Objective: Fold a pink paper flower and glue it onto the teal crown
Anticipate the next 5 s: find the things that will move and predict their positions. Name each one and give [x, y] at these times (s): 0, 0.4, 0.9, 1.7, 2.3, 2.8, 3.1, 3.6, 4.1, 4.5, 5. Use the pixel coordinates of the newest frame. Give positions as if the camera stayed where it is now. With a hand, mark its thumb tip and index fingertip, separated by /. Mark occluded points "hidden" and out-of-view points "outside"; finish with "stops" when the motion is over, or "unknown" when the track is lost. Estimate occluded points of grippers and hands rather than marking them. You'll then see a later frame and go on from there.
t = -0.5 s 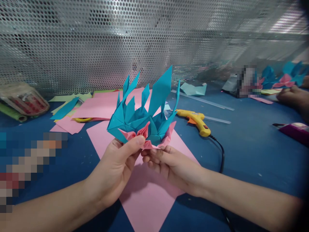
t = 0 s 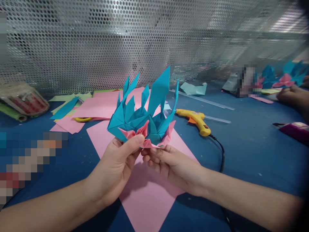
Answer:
teal paper crown: [143, 117] [142, 116] [126, 110] [128, 111] [123, 109] [128, 112] [129, 112] [134, 114] stops
pink paper flower: [141, 135] [140, 134] [130, 134] [134, 136] [129, 133] [134, 138] [133, 140] [136, 143] stops
yellow hot glue gun: [195, 119] [195, 119] [195, 119] [191, 117] [221, 95] [190, 123] [185, 129] [182, 135] [184, 142] [185, 145] [181, 139]
left hand: [150, 133]/[145, 138] [152, 134]/[146, 140] [139, 136]/[137, 128] [138, 135]/[135, 132] [134, 129]/[132, 125] [140, 139]/[136, 136] [141, 141]/[138, 136] [141, 143]/[140, 144] [143, 143]/[143, 140] stops
right hand: [148, 147]/[144, 150] [149, 144]/[143, 151] [166, 133]/[186, 144] [191, 122]/[193, 120] [194, 113]/[201, 114] [184, 134]/[179, 134] [181, 136]/[185, 138] [179, 141]/[178, 138] [177, 139]/[187, 139] [184, 134]/[192, 142] [180, 136]/[191, 141]

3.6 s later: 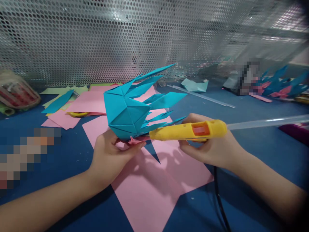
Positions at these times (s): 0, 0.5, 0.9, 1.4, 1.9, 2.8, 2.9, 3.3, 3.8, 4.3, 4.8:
yellow hot glue gun: [192, 131] [196, 139] [196, 142] [191, 136] [193, 129] [193, 129] [193, 129] [194, 128] stops
left hand: [142, 140]/[141, 141] [144, 140]/[145, 136] [145, 141]/[146, 137] [144, 142]/[147, 137] [146, 141]/[146, 135] [145, 142]/[146, 137] [145, 142]/[146, 137] [145, 142]/[148, 135] [144, 142]/[148, 136] [145, 142]/[149, 138] [146, 142]/[148, 141]
right hand: [184, 138]/[182, 135] [182, 136]/[193, 136] [189, 131]/[198, 139] [185, 132]/[196, 139] [182, 136]/[193, 136] [186, 138]/[192, 138] [186, 138]/[193, 138] [185, 137]/[196, 137] [186, 137]/[197, 137] stops

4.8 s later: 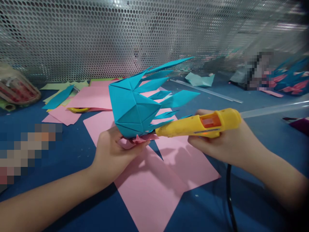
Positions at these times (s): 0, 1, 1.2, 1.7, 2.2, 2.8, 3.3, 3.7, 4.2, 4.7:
teal paper crown: [141, 104] [141, 105] [142, 105] [142, 105] [139, 105] [137, 104] [136, 105] [141, 106] [154, 110] [153, 111]
pink paper flower: [141, 139] [141, 140] [141, 140] [141, 140] [139, 138] [138, 138] [138, 137] [140, 139] [145, 147] [145, 148]
yellow hot glue gun: [202, 124] [208, 122] [209, 121] [210, 121] [211, 120] [197, 121] [203, 104] [203, 113] stops
left hand: [149, 139]/[151, 138] [146, 139]/[152, 138] [146, 139]/[150, 137] [145, 138]/[150, 135] [146, 138]/[150, 132] [147, 136]/[145, 131] [145, 137]/[146, 128] [149, 139]/[150, 131] [155, 147]/[153, 140] [153, 147]/[155, 138]
right hand: [193, 134]/[202, 134] [195, 133]/[202, 132] [195, 132]/[200, 132] [196, 132]/[200, 131] [197, 131]/[202, 130] [195, 132]/[198, 131] [193, 114]/[209, 115] [200, 107]/[212, 109] [169, 144]/[164, 138] [159, 147]/[160, 137]

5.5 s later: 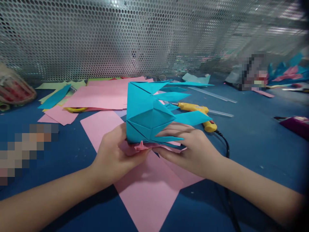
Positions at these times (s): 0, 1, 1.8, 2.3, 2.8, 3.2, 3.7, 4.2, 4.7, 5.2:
left hand: [148, 146]/[149, 139] [147, 144]/[143, 143] [148, 145]/[143, 141] [147, 145]/[144, 141] [150, 145]/[146, 140] [149, 146]/[146, 140] [149, 150]/[150, 144] [150, 150]/[152, 143] stops
right hand: [154, 143]/[150, 142] [155, 144]/[152, 147] [156, 144]/[152, 139] [157, 144]/[152, 142] [157, 145]/[156, 144] [158, 145]/[156, 145] [157, 148]/[154, 148] [157, 147]/[153, 145] [157, 147]/[157, 142] [156, 150]/[156, 144]

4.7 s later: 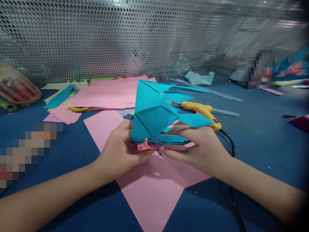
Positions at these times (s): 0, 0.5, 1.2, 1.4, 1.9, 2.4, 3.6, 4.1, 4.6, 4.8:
teal paper crown: [159, 112] [158, 112] [160, 113] [159, 112] [158, 113] [158, 113] [154, 112] [144, 106] [147, 108] [151, 110]
pink paper flower: [145, 146] [144, 146] [147, 147] [146, 146] [144, 147] [145, 149] [143, 146] [138, 137] [139, 138] [144, 144]
left hand: [156, 148]/[156, 144] [154, 148]/[156, 142] [159, 150]/[156, 146] [157, 148]/[154, 145] [154, 147]/[153, 145] [154, 149]/[149, 154] [155, 145]/[151, 143] [155, 138]/[151, 130] [155, 142]/[151, 136] [163, 152]/[154, 138]
right hand: [159, 146]/[159, 141] [159, 149]/[158, 143] [160, 145]/[158, 143] [160, 144]/[158, 142] [160, 145]/[158, 141] [159, 146]/[157, 142] [159, 142]/[160, 142] [168, 130]/[167, 133] [165, 137]/[159, 146] [166, 137]/[164, 149]

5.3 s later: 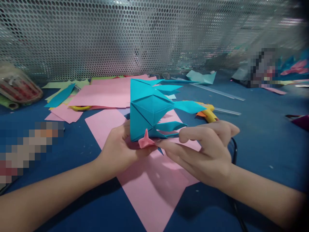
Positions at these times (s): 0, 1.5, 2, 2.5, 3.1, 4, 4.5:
left hand: [157, 146]/[153, 140] [159, 145]/[155, 137] [158, 146]/[155, 139] [158, 145]/[154, 138] [157, 142]/[157, 134] stops
right hand: [167, 139]/[162, 147] [169, 135]/[166, 142] [167, 133]/[164, 138] [171, 138]/[165, 142] [169, 136]/[169, 144] [167, 139]/[171, 143] [169, 141]/[171, 146]

